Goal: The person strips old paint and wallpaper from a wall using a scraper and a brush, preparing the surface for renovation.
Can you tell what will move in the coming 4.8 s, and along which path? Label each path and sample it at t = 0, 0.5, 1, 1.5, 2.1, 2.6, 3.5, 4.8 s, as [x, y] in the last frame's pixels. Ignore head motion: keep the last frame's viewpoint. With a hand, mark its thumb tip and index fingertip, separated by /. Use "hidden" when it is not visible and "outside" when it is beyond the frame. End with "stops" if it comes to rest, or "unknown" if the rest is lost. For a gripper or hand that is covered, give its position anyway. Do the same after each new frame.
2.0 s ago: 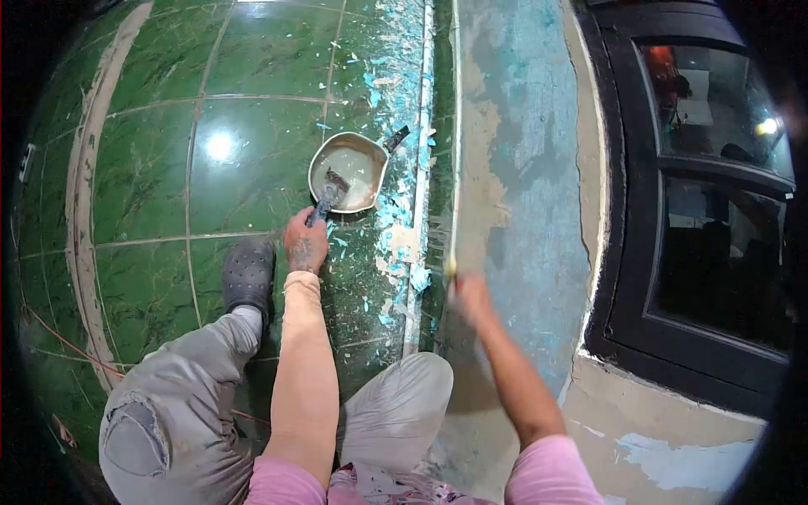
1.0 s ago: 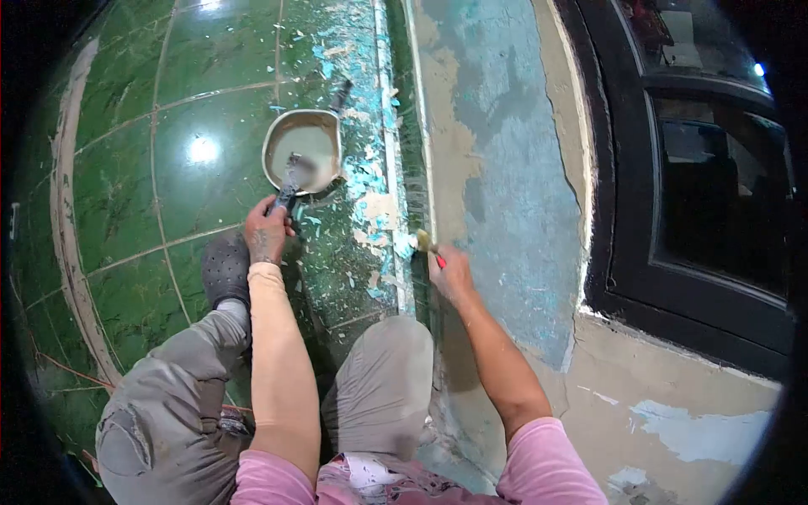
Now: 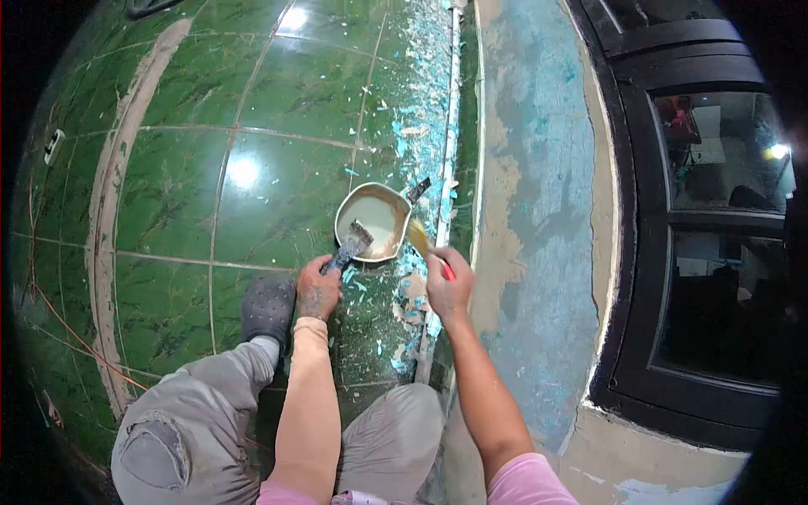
cream saucepan with black handle: [372, 222] [385, 222] [403, 211] [400, 202] [387, 167] [388, 169] [387, 162] [385, 159]
metal scraper with dark handle: [346, 251] [349, 225] [379, 185] [383, 158] [380, 134] [365, 133] [364, 119] [358, 117]
paintbrush with red-tipped handle: [429, 251] [466, 210] [486, 113] [466, 136] [468, 124] [484, 29] [463, 12] [482, 13]
left hand: [333, 270]/[330, 257] [341, 249]/[335, 233] [374, 192]/[371, 187] [369, 152]/[369, 153] [366, 127]/[363, 125] [354, 135]/[352, 132] [350, 117]/[350, 115] [349, 121]/[351, 116]
right hand: [434, 258]/[435, 252] [470, 207]/[468, 206] [485, 99]/[485, 100] [468, 133]/[467, 135] [465, 118]/[468, 121] [481, 27]/[483, 26] [461, 12]/[462, 14] [479, 9]/[483, 9]

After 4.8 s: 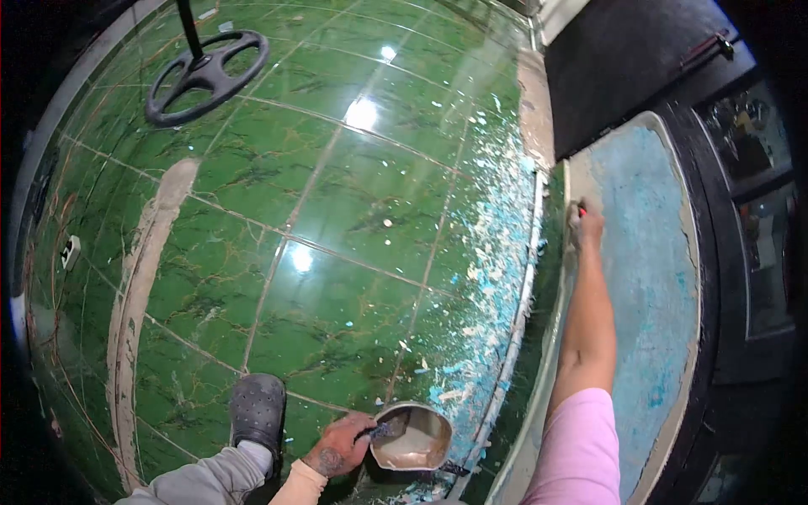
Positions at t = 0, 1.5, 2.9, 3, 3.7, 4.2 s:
metal scraper with dark handle: [379, 431] [407, 503] outside outside outside outside
paintbrush with red-tipped handle: [577, 211] [432, 461] stops
left hand: [366, 439]/[372, 424] outside/[394, 499] outside outside outside outside
right hand: [574, 205]/[579, 202] outside unknown

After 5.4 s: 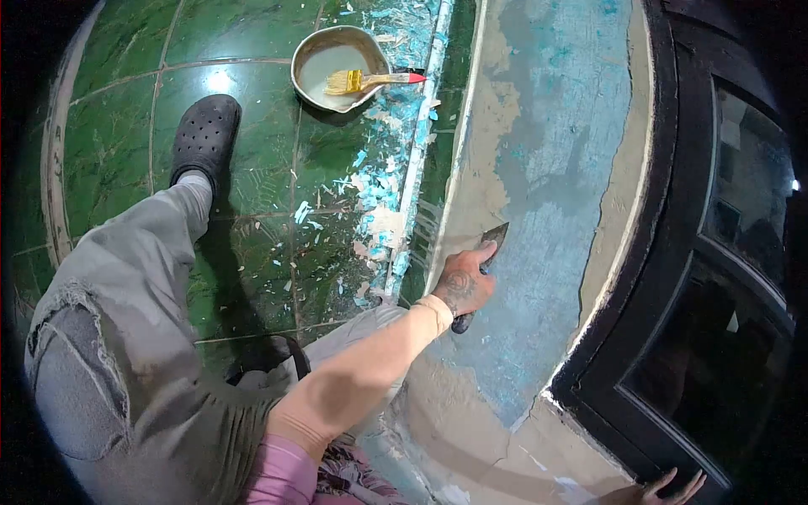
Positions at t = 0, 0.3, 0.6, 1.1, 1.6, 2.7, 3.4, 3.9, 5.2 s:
metal scraper with dark handle: [484, 261] [472, 245] [476, 247] [484, 260] [466, 247] [457, 249] [462, 211] [459, 197] [459, 201]
left hand: [487, 272]/[491, 240] [478, 261]/[479, 234] [485, 261]/[488, 234] [487, 274]/[493, 243] [472, 273]/[478, 241] [455, 256]/[461, 231] [466, 226]/[473, 196] [467, 214]/[469, 189] [473, 213]/[476, 190]
right hand: [679, 465]/[701, 471] [526, 368]/[536, 334] [564, 262]/[565, 236] [553, 264]/[562, 238] [555, 261]/[564, 236] [557, 260]/[571, 231] stops

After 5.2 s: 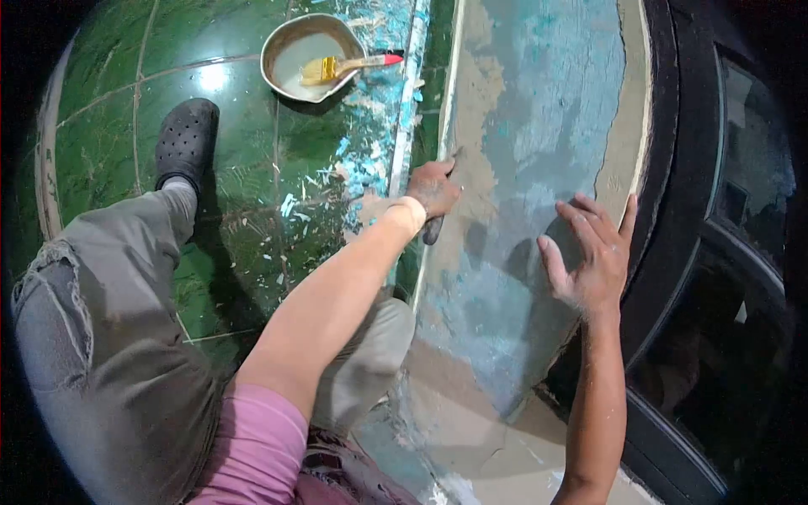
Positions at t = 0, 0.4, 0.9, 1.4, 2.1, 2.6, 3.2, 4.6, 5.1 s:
metal scraper with dark handle: [444, 184] [453, 202] [440, 179] [462, 185] [461, 179] [446, 146] [460, 183] [451, 149] [444, 185]
left hand: [458, 197]/[462, 172] [465, 201]/[469, 174] [452, 185]/[454, 163] [468, 189]/[477, 165] [457, 180]/[465, 153] [454, 142]/[456, 126] [469, 172]/[474, 148] [456, 153]/[460, 132] [453, 166]/[452, 147]

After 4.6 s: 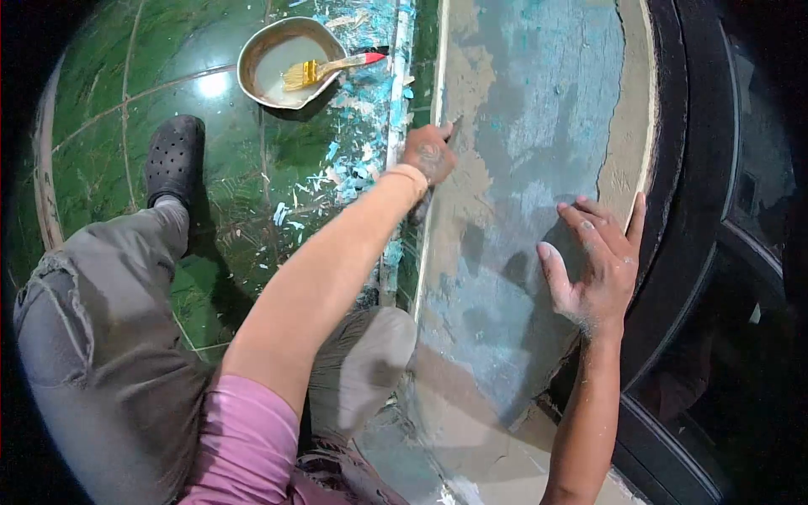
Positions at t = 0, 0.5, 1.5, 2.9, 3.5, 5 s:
metal scraper with dark handle: [442, 148] [437, 186] [467, 204] [460, 239] [458, 239] [454, 255]
left hand: [446, 153]/[451, 129] [445, 166]/[444, 146] [472, 203]/[469, 183] [482, 226]/[472, 207] [486, 217]/[477, 199] [474, 231]/[471, 222]

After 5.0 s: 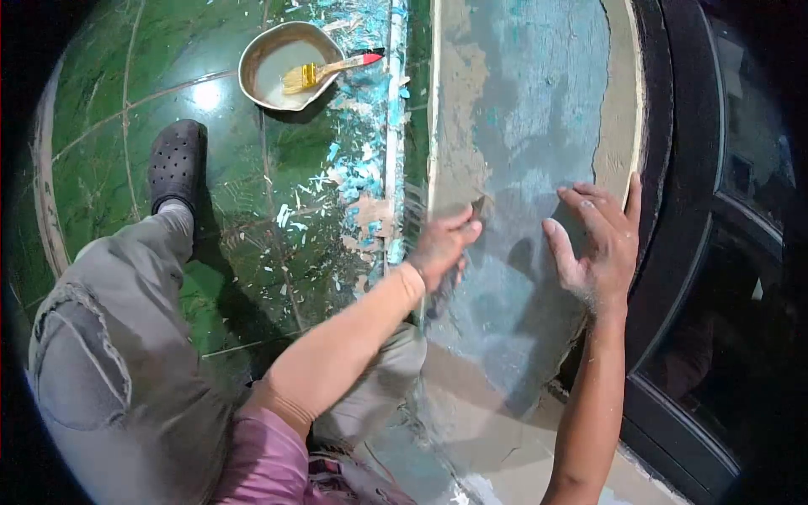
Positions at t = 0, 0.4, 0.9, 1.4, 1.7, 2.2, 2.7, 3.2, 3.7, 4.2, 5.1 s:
metal scraper with dark handle: [458, 246] [437, 244] [456, 252] [456, 253] [450, 252] [452, 252] [460, 249] [435, 238] [446, 248] [440, 260] [449, 261]
left hand: [477, 220]/[472, 213] [452, 214]/[446, 206] [474, 228]/[465, 214] [476, 231]/[469, 221] [469, 227]/[461, 212] [473, 223]/[467, 214] [471, 214]/[462, 200] [449, 208]/[440, 199] [462, 211]/[463, 205] [456, 223]/[454, 218] [468, 229]/[456, 211]

